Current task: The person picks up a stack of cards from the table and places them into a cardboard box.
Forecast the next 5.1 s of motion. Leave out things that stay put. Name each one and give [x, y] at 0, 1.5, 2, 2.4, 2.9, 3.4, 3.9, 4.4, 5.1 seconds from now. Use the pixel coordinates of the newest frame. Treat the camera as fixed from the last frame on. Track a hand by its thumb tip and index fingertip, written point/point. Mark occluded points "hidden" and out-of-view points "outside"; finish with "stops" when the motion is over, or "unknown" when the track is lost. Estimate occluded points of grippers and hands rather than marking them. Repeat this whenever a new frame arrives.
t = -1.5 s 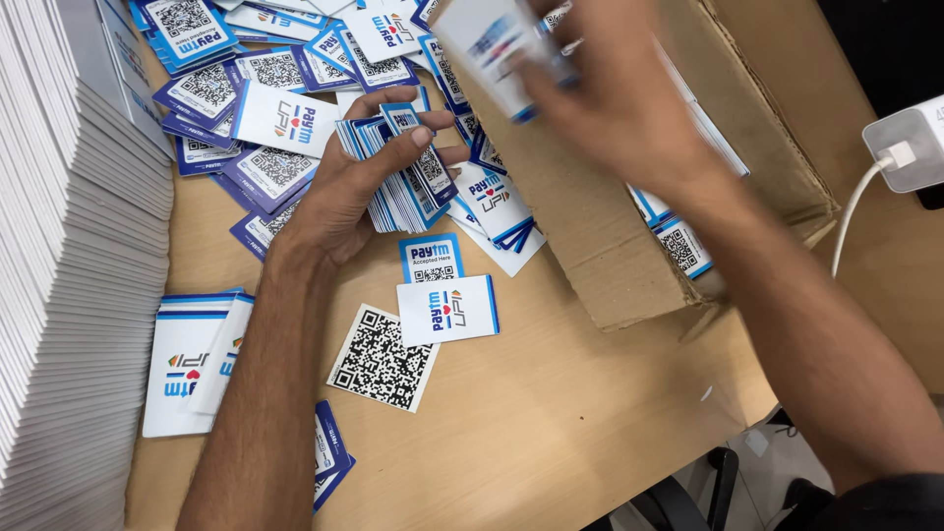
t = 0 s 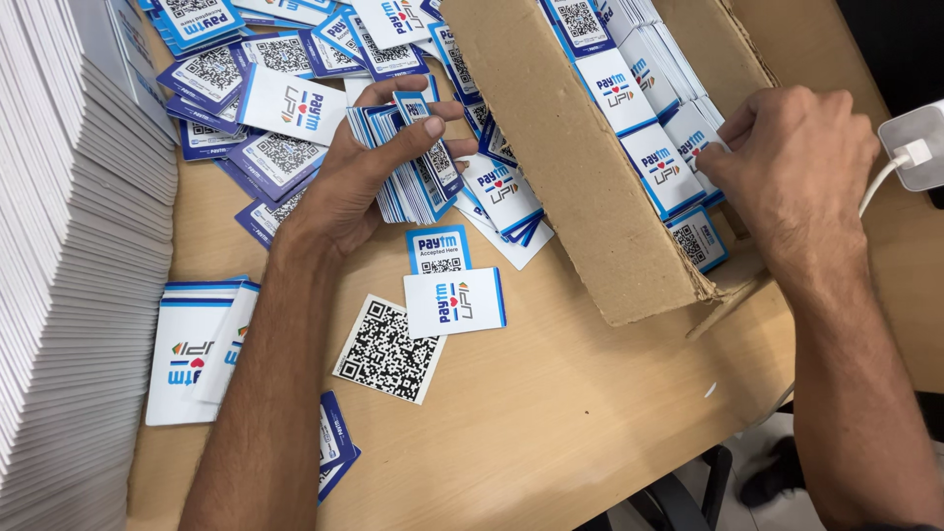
small bundle of cards with white Paytm UPI face: [698, 145] [658, 55] [647, 65] [641, 64] [640, 70] stops
right hand: [716, 155]/[736, 139] [694, 43]/[697, 31] [679, 79]/[680, 66] [654, 82]/[665, 64] [666, 67]/[665, 58] [698, 120]/[711, 101] [710, 154]/[722, 136] [727, 44]/[744, 36] [608, 37]/[628, 34]

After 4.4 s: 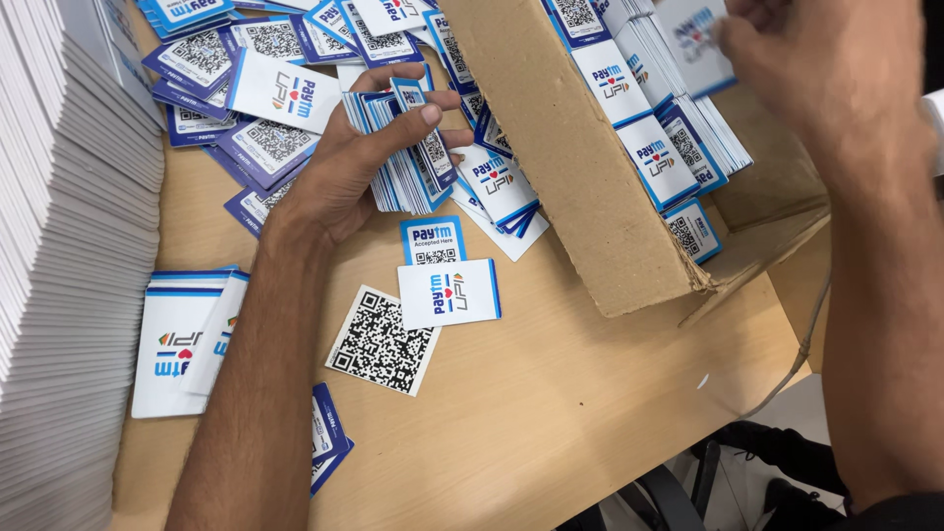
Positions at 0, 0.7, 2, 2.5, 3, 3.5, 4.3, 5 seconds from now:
right hand: [735, 32]/[752, 23] [613, 24]/[633, 21] [707, 132]/[720, 117] [693, 137]/[709, 117] [684, 130]/[697, 116] [693, 144]/[712, 130] [734, 151]/[740, 140] [660, 140]/[672, 140]

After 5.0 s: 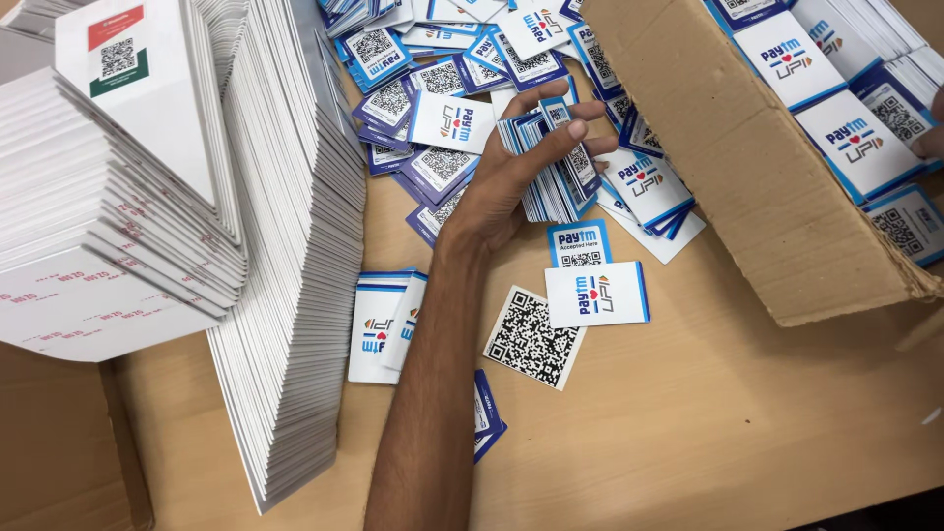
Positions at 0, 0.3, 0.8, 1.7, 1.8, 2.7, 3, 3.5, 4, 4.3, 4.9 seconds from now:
thick stack of Paytm QR cards: [550, 159] [543, 164] [534, 162] [539, 154] [537, 154] [518, 156] [519, 162] [520, 160] [523, 161] [518, 162] [524, 156]
left hand: [576, 132]/[562, 86] [573, 134]/[557, 88] [556, 117]/[560, 90] [531, 129]/[566, 90] [540, 129]/[563, 85] [549, 130]/[526, 67] [555, 145]/[526, 72] [558, 144]/[518, 65] [556, 141]/[511, 62] stops
right hand: [868, 115]/[887, 113] [881, 105]/[903, 109] [654, 179]/[658, 56] [554, 231]/[516, 94] [553, 228]/[517, 86] [506, 218]/[495, 93] [510, 229]/[507, 101] [504, 227]/[502, 106] [495, 232]/[490, 107] [505, 231]/[499, 106] [500, 247]/[514, 74]

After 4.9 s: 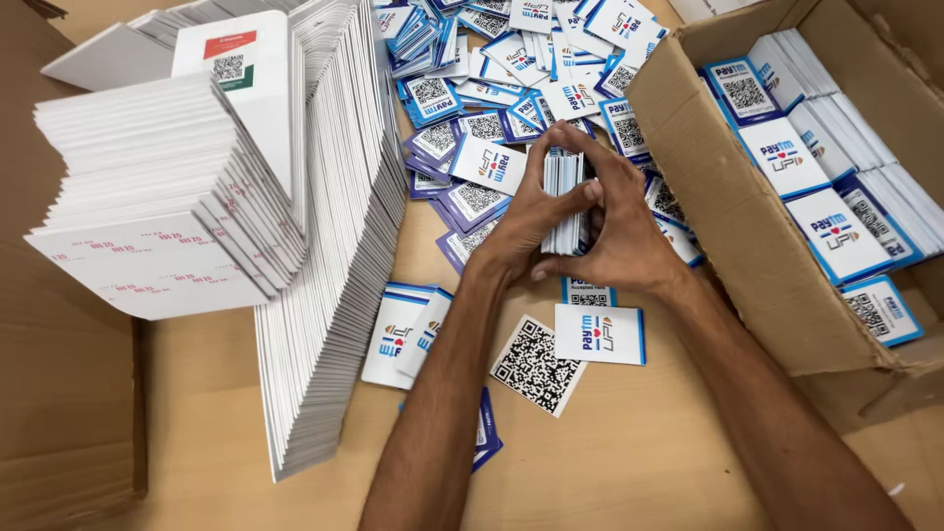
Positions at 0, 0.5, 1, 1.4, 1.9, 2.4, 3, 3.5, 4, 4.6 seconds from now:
thick stack of Paytm QR cards: [568, 202] [560, 219] [568, 199] [574, 202] [576, 201] [565, 198] [575, 196] [573, 195] [573, 203] [555, 202]
left hand: [597, 188]/[561, 122] [603, 210]/[557, 136] [603, 189]/[560, 112] [606, 194]/[563, 118] [619, 189]/[575, 112] [593, 180]/[560, 125] [597, 175]/[594, 130] [591, 172]/[600, 131] [584, 176]/[592, 126] [577, 165]/[593, 124]
right hand: [539, 278]/[571, 134] [558, 283]/[561, 165] [549, 271]/[562, 149] [546, 273]/[563, 152] [547, 266]/[573, 148] [556, 270]/[569, 141] [581, 268]/[574, 137] [586, 255]/[574, 128] [580, 268]/[562, 141] [593, 248]/[585, 125]

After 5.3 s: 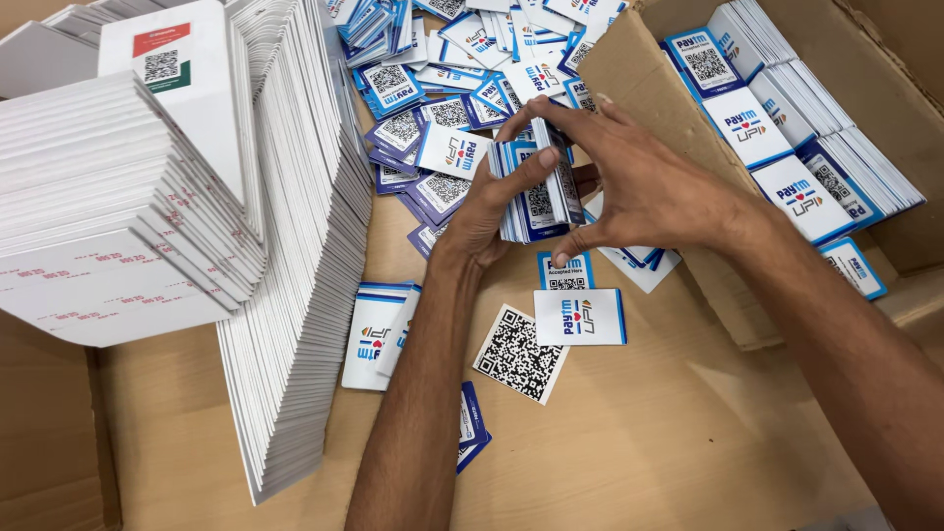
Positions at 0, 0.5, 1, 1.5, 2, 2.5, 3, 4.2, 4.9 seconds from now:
small bundle of cards with blue QR code face: [558, 171] [561, 169] [742, 25] [679, 64] [675, 60] [675, 65] [673, 62] [706, 59] [706, 60]
right hand: [559, 259]/[529, 112] [567, 242]/[544, 109] [731, 86]/[749, 30] [702, 122]/[661, 22] [698, 119]/[654, 21] [702, 101]/[693, 29] [692, 71]/[706, 42] [736, 60]/[728, 39] [713, 93]/[697, 54]

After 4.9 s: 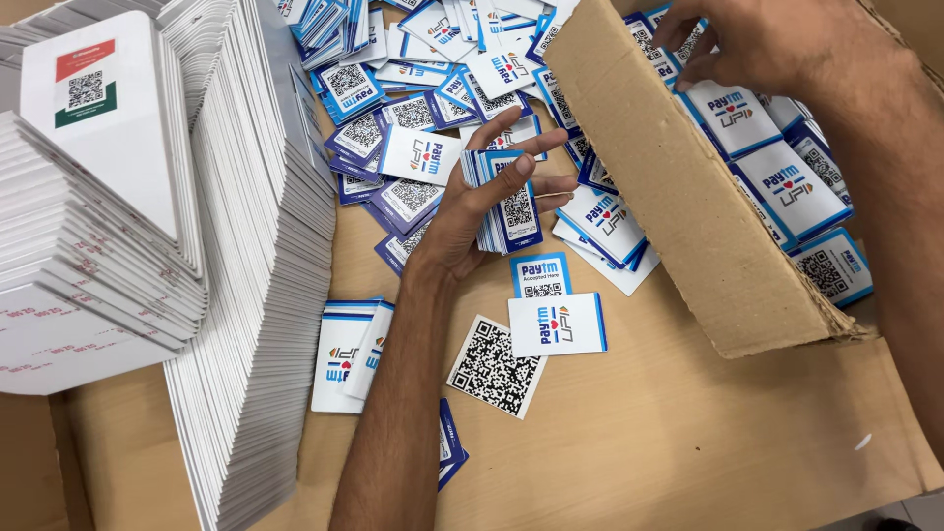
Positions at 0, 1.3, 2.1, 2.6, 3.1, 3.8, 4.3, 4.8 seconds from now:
thick stack of Paytm QR cards: [504, 201] [502, 205] [502, 204] [503, 204] [504, 207] [500, 204] [484, 195] [480, 184]
left hand: [527, 163]/[513, 109] [528, 165]/[512, 113] [526, 166]/[513, 113] [527, 168]/[512, 117] [529, 169]/[514, 119] [517, 160]/[515, 121] [479, 147]/[504, 125] [474, 144]/[502, 121]
right hand: [689, 78]/[672, 35] [700, 33]/[713, 21] [681, 73]/[693, 54] [728, 27]/[744, 22] [712, 44]/[726, 35] [684, 93]/[672, 54] [536, 217]/[483, 90] [520, 238]/[460, 122]

